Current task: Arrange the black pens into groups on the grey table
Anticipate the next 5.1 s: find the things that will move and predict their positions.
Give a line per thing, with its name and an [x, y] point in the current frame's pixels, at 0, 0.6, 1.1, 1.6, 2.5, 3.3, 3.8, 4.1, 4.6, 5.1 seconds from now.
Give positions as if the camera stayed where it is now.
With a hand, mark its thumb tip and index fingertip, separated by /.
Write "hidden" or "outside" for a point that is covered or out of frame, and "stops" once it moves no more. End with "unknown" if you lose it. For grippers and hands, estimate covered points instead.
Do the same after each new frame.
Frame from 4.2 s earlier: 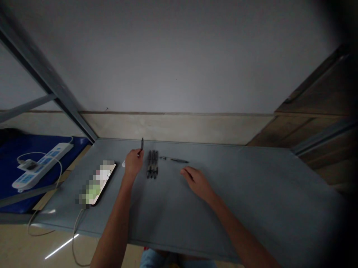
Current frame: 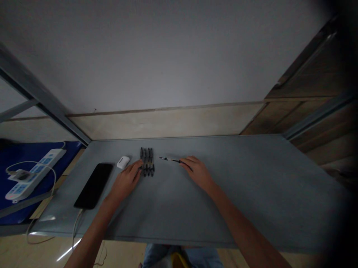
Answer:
black retractable pen: [174, 160] [176, 159] [175, 161] [179, 162] [176, 165] [177, 165] [178, 165] [176, 166] [177, 167] [177, 162]
left hand: [141, 171]/[144, 162] [156, 164]/[153, 153] [151, 165]/[152, 153] [178, 166]/[177, 163] [175, 168]/[174, 168] [176, 168]/[176, 166] [177, 168]/[177, 167] [174, 166]/[175, 172] [177, 170]/[177, 169] [172, 165]/[172, 167]
right hand: [181, 164]/[177, 161] [182, 163]/[178, 161] [181, 164]/[177, 161] [183, 163]/[177, 160] [179, 165]/[179, 167] [180, 164]/[178, 163] [180, 166]/[176, 165] [180, 166]/[175, 166] [179, 166]/[177, 171] [186, 161]/[181, 160]

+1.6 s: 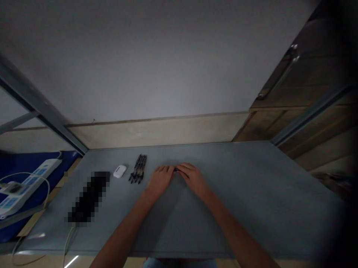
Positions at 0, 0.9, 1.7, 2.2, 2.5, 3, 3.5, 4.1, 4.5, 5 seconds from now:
black retractable pen: [175, 170] [172, 173] [173, 172] [174, 173] [172, 174] [173, 175] [173, 170] [164, 168] [168, 171] [168, 176]
thin pen ink refill: hidden hidden hidden hidden hidden hidden hidden [168, 164] [174, 169] [175, 174]
black pen grip section: hidden hidden hidden hidden hidden hidden [183, 168] [191, 163] [190, 166] [186, 169]
left hand: [174, 173]/[173, 171] [171, 176]/[170, 176] [172, 175]/[172, 174] [173, 175]/[173, 174] [170, 174]/[171, 180] [173, 178]/[173, 177] [168, 173]/[168, 175] [164, 170]/[165, 171] [169, 174]/[168, 174] [172, 177]/[170, 178]
right hand: [179, 171]/[173, 168] [175, 173]/[175, 175] [176, 171]/[174, 171] [176, 173]/[172, 172] [176, 174]/[170, 174] [175, 173]/[173, 179] [181, 168]/[177, 167] [189, 164]/[189, 164] [186, 164]/[191, 170] [177, 168]/[184, 179]

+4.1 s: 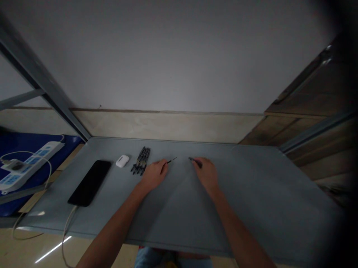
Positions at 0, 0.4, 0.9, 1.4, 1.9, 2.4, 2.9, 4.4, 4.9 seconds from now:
black retractable pen: [167, 162] [172, 166] [172, 171] [160, 163] stops
thin pen ink refill: [172, 159] [177, 165] [178, 170] [179, 164] [178, 164] [177, 165] stops
left hand: [168, 165]/[168, 166] [172, 169]/[171, 169] [176, 172]/[173, 173] [167, 161]/[165, 168] [165, 159]/[163, 168] stops
right hand: [193, 161]/[193, 161] [190, 161]/[195, 168] [182, 164]/[188, 175] [188, 161]/[189, 171] [186, 162]/[187, 171] [185, 163]/[185, 171] [184, 165]/[183, 165] [185, 164]/[186, 173] [185, 164]/[185, 173]

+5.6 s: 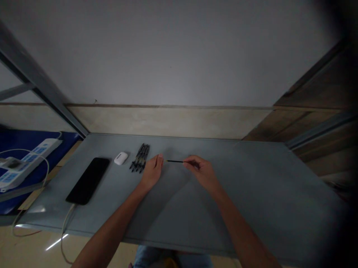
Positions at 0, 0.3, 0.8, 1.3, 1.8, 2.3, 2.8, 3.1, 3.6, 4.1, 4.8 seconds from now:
black retractable pen: [157, 162] [158, 163] [157, 163] [158, 164] [160, 165] [160, 165] [160, 165] [160, 164] [170, 166] [171, 166] [171, 162]
left hand: [162, 155]/[162, 165] [163, 155]/[163, 166] [163, 157]/[163, 166] [164, 158]/[163, 168] [166, 158]/[164, 169] [166, 158]/[164, 169] [167, 159]/[165, 169] [167, 159]/[165, 169] [171, 164]/[169, 170] [174, 167]/[175, 168] [173, 165]/[174, 163]
right hand: [184, 162]/[183, 162] [187, 160]/[186, 170] [186, 160]/[185, 167] [187, 159]/[186, 168] [186, 160]/[188, 170] [186, 160]/[187, 171] [186, 160]/[185, 166] [187, 160]/[187, 171] [186, 161]/[185, 168] [186, 161]/[188, 159] [196, 154]/[193, 154]

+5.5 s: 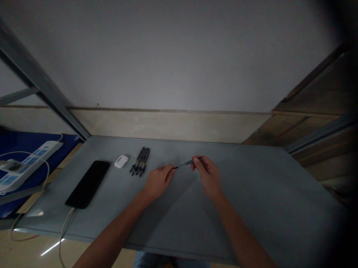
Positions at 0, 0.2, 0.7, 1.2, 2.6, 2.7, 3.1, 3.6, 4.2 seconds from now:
black retractable pen: [176, 167] [176, 168] [173, 169] [173, 168] [175, 168] [177, 167] [176, 170] [179, 170] [178, 175]
left hand: [174, 171]/[175, 170] [175, 171]/[175, 170] [175, 171]/[175, 170] [174, 171]/[175, 170] [174, 170]/[174, 171] [174, 171]/[174, 170] [176, 174]/[174, 175] [177, 174]/[176, 173] [180, 179]/[179, 173]
right hand: [196, 158]/[192, 158] [195, 159]/[191, 159] [193, 159]/[189, 160] [194, 158]/[191, 160] [191, 160]/[187, 161] [190, 161]/[186, 162] [180, 169]/[177, 168] [180, 169]/[183, 177] [180, 168]/[188, 180]

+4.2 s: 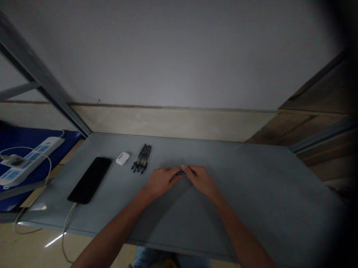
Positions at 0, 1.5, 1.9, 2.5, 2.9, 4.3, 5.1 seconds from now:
black retractable pen: [180, 173] [181, 174] [170, 167] [184, 164] [186, 169] [202, 166] [204, 165]
left hand: [182, 176]/[181, 171] [182, 177]/[175, 175] [171, 162]/[174, 162] [177, 165]/[177, 172] [184, 176]/[179, 186] [173, 168]/[173, 169] [174, 168]/[173, 170]
right hand: [182, 166]/[190, 178] [181, 168]/[187, 181] [180, 172]/[175, 170] [201, 156]/[197, 158] [203, 153]/[196, 163] [221, 152]/[214, 165] [221, 152]/[215, 163]

